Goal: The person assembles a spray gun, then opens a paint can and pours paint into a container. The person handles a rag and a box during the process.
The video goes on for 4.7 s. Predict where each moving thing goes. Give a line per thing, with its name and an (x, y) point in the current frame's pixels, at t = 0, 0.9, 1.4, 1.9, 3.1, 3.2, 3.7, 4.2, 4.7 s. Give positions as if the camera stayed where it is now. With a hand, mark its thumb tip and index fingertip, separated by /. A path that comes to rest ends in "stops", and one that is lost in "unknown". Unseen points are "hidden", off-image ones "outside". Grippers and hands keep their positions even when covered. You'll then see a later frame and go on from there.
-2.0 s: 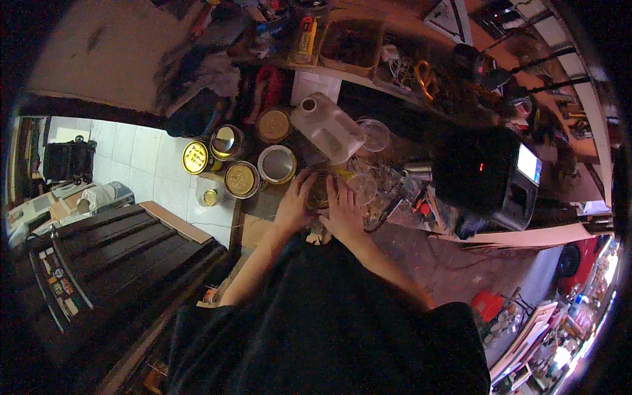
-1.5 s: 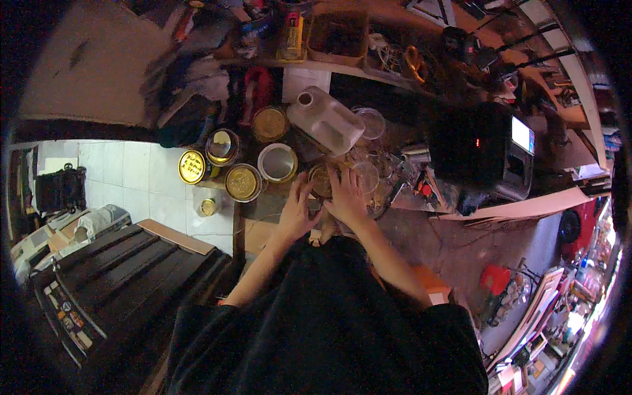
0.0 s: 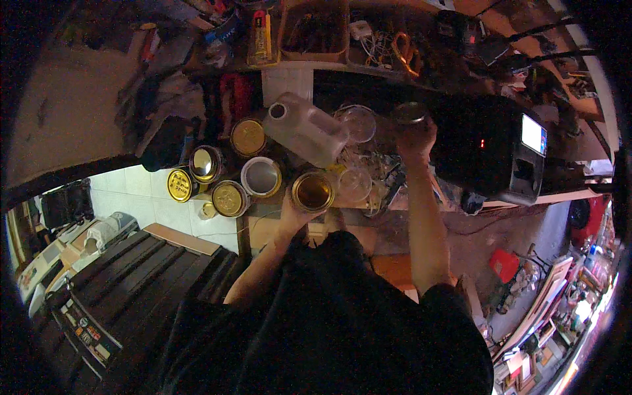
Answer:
yellow and black varnish can with gold rim: (312, 192) (307, 212) (291, 235) (285, 256) (293, 236) (293, 236) (295, 238) (302, 238) (304, 221)
round metal can lid: (410, 113) (395, 102) stops
clear plastic cup: (354, 184) (354, 184) (349, 197) (339, 256) (358, 225) (358, 225) (353, 221) (350, 216) (363, 209)
left hand: (325, 211)/(300, 179) (317, 235)/(287, 189) (302, 260)/(269, 210) (295, 288)/(258, 223) (303, 269)/(262, 201) (302, 269)/(262, 202) (303, 271)/(264, 203) (314, 269)/(274, 208) (318, 248)/(285, 196)
right hand: (429, 116)/(414, 103) (357, 189)/(367, 176) (343, 199)/(361, 177) (329, 250)/(355, 212) (338, 240)/(347, 187) (338, 239)/(348, 188) (324, 236)/(347, 192) (328, 231)/(345, 190) (349, 212)/(357, 187)

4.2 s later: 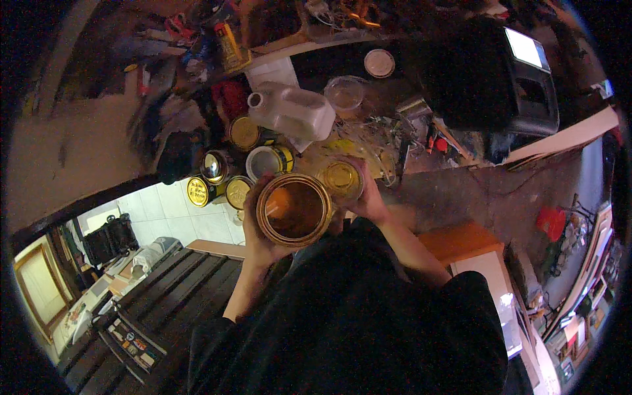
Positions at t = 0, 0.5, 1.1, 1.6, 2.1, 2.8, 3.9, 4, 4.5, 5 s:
yellow and black varnish can with gold rim: (294, 209) (306, 198) (292, 208) (296, 206) (289, 213) (290, 217) (294, 235) (292, 234) (289, 222) (300, 193)
clear plastic cup: (342, 180) (362, 172) (344, 154) (347, 149) stops
dark blue and white rag: (497, 148) (497, 148) (497, 148) (497, 148) (498, 145) (515, 198) (353, 196) (286, 239) (276, 235) (305, 222)
left hand: (315, 241)/(260, 183) (327, 223)/(284, 177) (313, 231)/(272, 194) (318, 228)/(272, 195) (314, 240)/(272, 204) (309, 247)/(270, 198) (303, 271)/(267, 202) (302, 269)/(262, 200) (311, 256)/(258, 203) (323, 222)/(267, 182)
right hand: (332, 202)/(342, 158) (353, 181)/(360, 155) (337, 166)/(351, 143) (421, 176)/(428, 167) (495, 156)/(498, 156) (506, 216)/(520, 215) (377, 209)/(359, 184) (322, 257)/(317, 199) (307, 240)/(305, 204) (333, 224)/(337, 197)

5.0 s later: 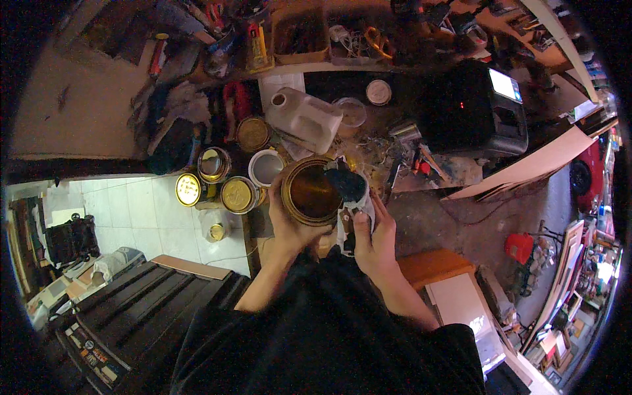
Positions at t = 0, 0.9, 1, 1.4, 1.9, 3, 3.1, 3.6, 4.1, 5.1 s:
yellow and black varnish can with gold rim: (312, 192) (296, 204) (298, 209) (300, 214) (309, 193) (313, 185) (312, 182) (307, 177) stops
clear plastic cup: (346, 162) (346, 162) (346, 162) (346, 162) (346, 162) (360, 170) (369, 173) (417, 195) (393, 188) (508, 102)
dark blue and white rag: (351, 194) (437, 210) (435, 206) (461, 196) (464, 176) (457, 167) (457, 167) hidden hidden hidden
left hand: (335, 219)/(285, 175) (320, 224)/(274, 189) (321, 229)/(277, 193) (323, 228)/(285, 202) (330, 200)/(289, 186) (322, 204)/(302, 191) (321, 206)/(302, 192) (350, 224)/(357, 202) (331, 182)/(370, 164) (373, 102)/(444, 98)
right hand: (358, 210)/(356, 191) (457, 216)/(443, 191) (455, 213)/(440, 190) (477, 207)/(470, 192) (472, 187)/(468, 189) (348, 179)/(367, 161) (354, 181)/(377, 162) (376, 210)/(437, 167) (342, 234)/(424, 156) (498, 185)/(522, 29)

